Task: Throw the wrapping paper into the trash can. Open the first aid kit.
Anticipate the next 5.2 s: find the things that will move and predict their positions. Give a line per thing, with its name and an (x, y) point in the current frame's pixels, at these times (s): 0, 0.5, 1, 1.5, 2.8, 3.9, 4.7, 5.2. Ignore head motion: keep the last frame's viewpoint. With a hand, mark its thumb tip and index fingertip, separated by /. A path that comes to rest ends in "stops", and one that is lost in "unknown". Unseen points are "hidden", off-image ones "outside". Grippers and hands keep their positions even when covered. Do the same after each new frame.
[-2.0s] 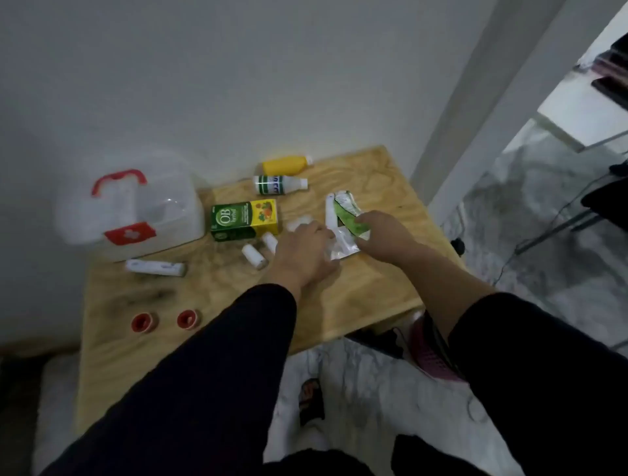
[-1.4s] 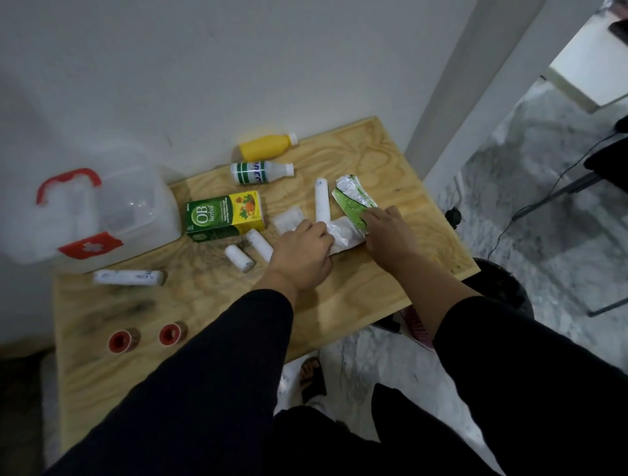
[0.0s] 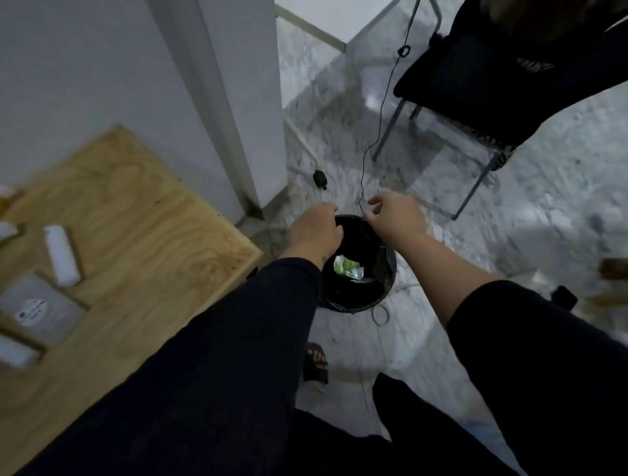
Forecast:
left hand: (341, 224)/(334, 206) (216, 240)/(214, 217) outside outside outside outside outside outside
right hand: (367, 210)/(370, 201) (264, 219)/(271, 203) outside outside outside outside outside outside

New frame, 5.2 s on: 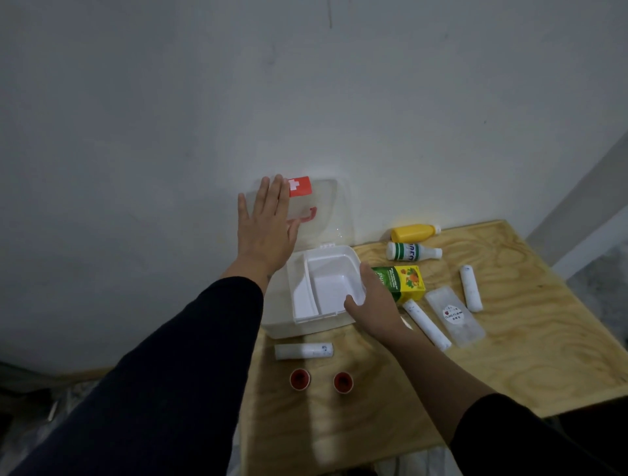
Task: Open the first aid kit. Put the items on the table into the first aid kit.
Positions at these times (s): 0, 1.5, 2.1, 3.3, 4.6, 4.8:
green and yellow medicine box: (398, 283) (364, 258) (315, 279) (318, 287) stops
clear packet with round label: (454, 316) (454, 316) (454, 316) (449, 310) (320, 275) (316, 277)
left hand: (293, 216)/(281, 178) (298, 310)/(256, 280) stops
right hand: (345, 296)/(362, 262) (384, 275)/(384, 235) (319, 287)/(317, 271) (456, 339)/(466, 323) (329, 284)/(322, 266) (320, 284)/(311, 269)

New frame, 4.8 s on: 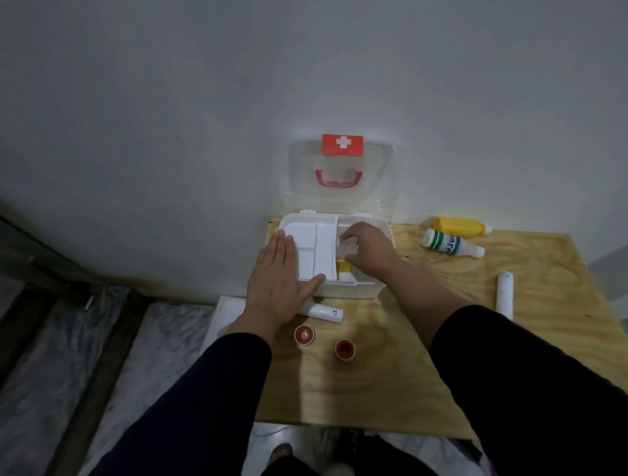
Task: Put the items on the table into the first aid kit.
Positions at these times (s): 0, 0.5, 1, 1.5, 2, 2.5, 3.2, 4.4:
white bottle with green label: (451, 244) (451, 244) (448, 243) (451, 247) (449, 223) (374, 240) (377, 231) (377, 231)
yellow bottle with white cap: (460, 228) (460, 228) (460, 228) (460, 228) (460, 228) (460, 228) (459, 226) (413, 214)
left hand: (320, 272)/(287, 233) (320, 273)/(287, 234) (338, 265)/(303, 228) (334, 265)/(302, 229) (333, 262)/(301, 228) stops
right hand: (348, 254)/(342, 237) (351, 241)/(354, 220) (463, 260)/(466, 241) (471, 265)/(471, 250) (460, 199)/(462, 187) (375, 225)/(373, 211) (458, 212)/(459, 212) (421, 187)/(428, 180)

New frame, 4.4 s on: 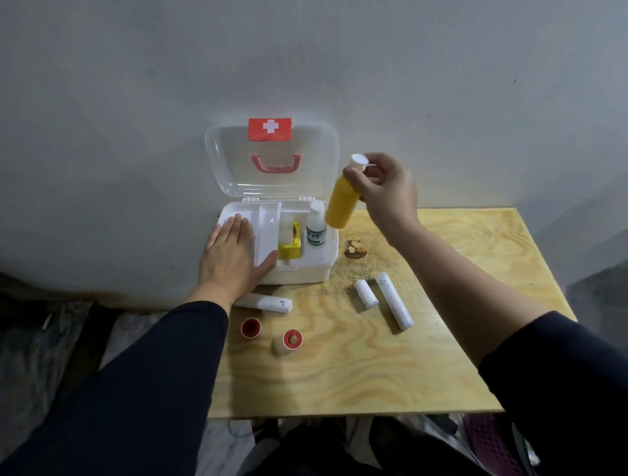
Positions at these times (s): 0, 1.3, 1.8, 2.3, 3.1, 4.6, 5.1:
yellow bottle with white cap: (344, 196) (309, 239) stops
long white bandage roll: hidden (454, 269) (407, 278) (355, 244) hidden (323, 254) (323, 254)
long white bandage roll: (394, 300) (394, 300) (390, 291) (349, 256) (293, 250) (304, 261) (304, 261)
short white bandage roll: (366, 293) (366, 293) (366, 293) (366, 293) hidden (330, 306) (274, 240)
long white bandage roll: (264, 303) (264, 303) (264, 303) (264, 303) (264, 303) (295, 300) (246, 230)
left hand: (274, 250)/(242, 218) (273, 248)/(242, 217) (273, 249)/(244, 217) (274, 255)/(240, 210) (257, 269)/(223, 223) (259, 268)/(221, 215) (250, 269)/(222, 214)
right hand: (346, 167)/(356, 160) (458, 259)/(454, 258) (390, 300)/(400, 297) (350, 264)/(360, 256) (283, 252)/(296, 239) (329, 310)/(326, 296) (275, 242)/(283, 247)

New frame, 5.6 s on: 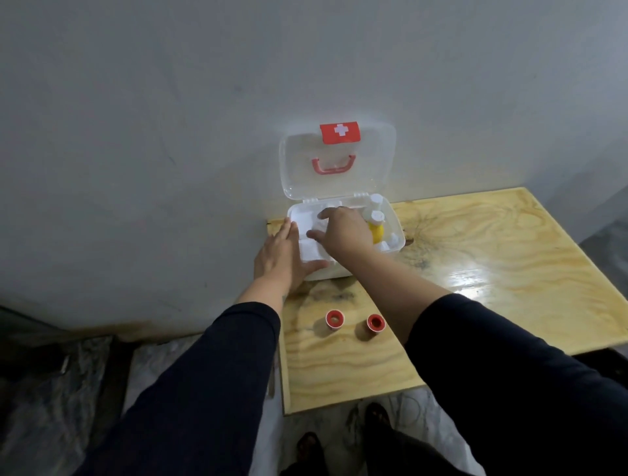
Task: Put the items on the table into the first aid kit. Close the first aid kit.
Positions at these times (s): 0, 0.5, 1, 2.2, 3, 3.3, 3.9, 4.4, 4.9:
short white bandage roll: (331, 239) (308, 246) (308, 246) (308, 246) (308, 246) (308, 246) (308, 246) (308, 246) hidden
red and white tape roll: (335, 319) (335, 319) (335, 319) (344, 331) (310, 211) (303, 219) (302, 220) (302, 220) hidden
red and white tape roll: (375, 323) (375, 323) (352, 317) hidden hidden hidden (315, 213) (315, 213) hidden
left hand: (329, 260)/(291, 218) (329, 260)/(291, 218) (327, 331)/(293, 290) (327, 332)/(297, 294) (323, 251)/(286, 219) (323, 253)/(287, 221) (323, 255)/(289, 222) (324, 254)/(283, 209) (331, 241)/(308, 209)
right hand: (308, 229)/(320, 215) (354, 283)/(357, 278) (343, 323)/(341, 305) (336, 337)/(329, 325) (308, 216)/(302, 206) (309, 212)/(299, 202) (348, 161)/(336, 126) (366, 169)/(354, 152) (367, 254)/(361, 238)

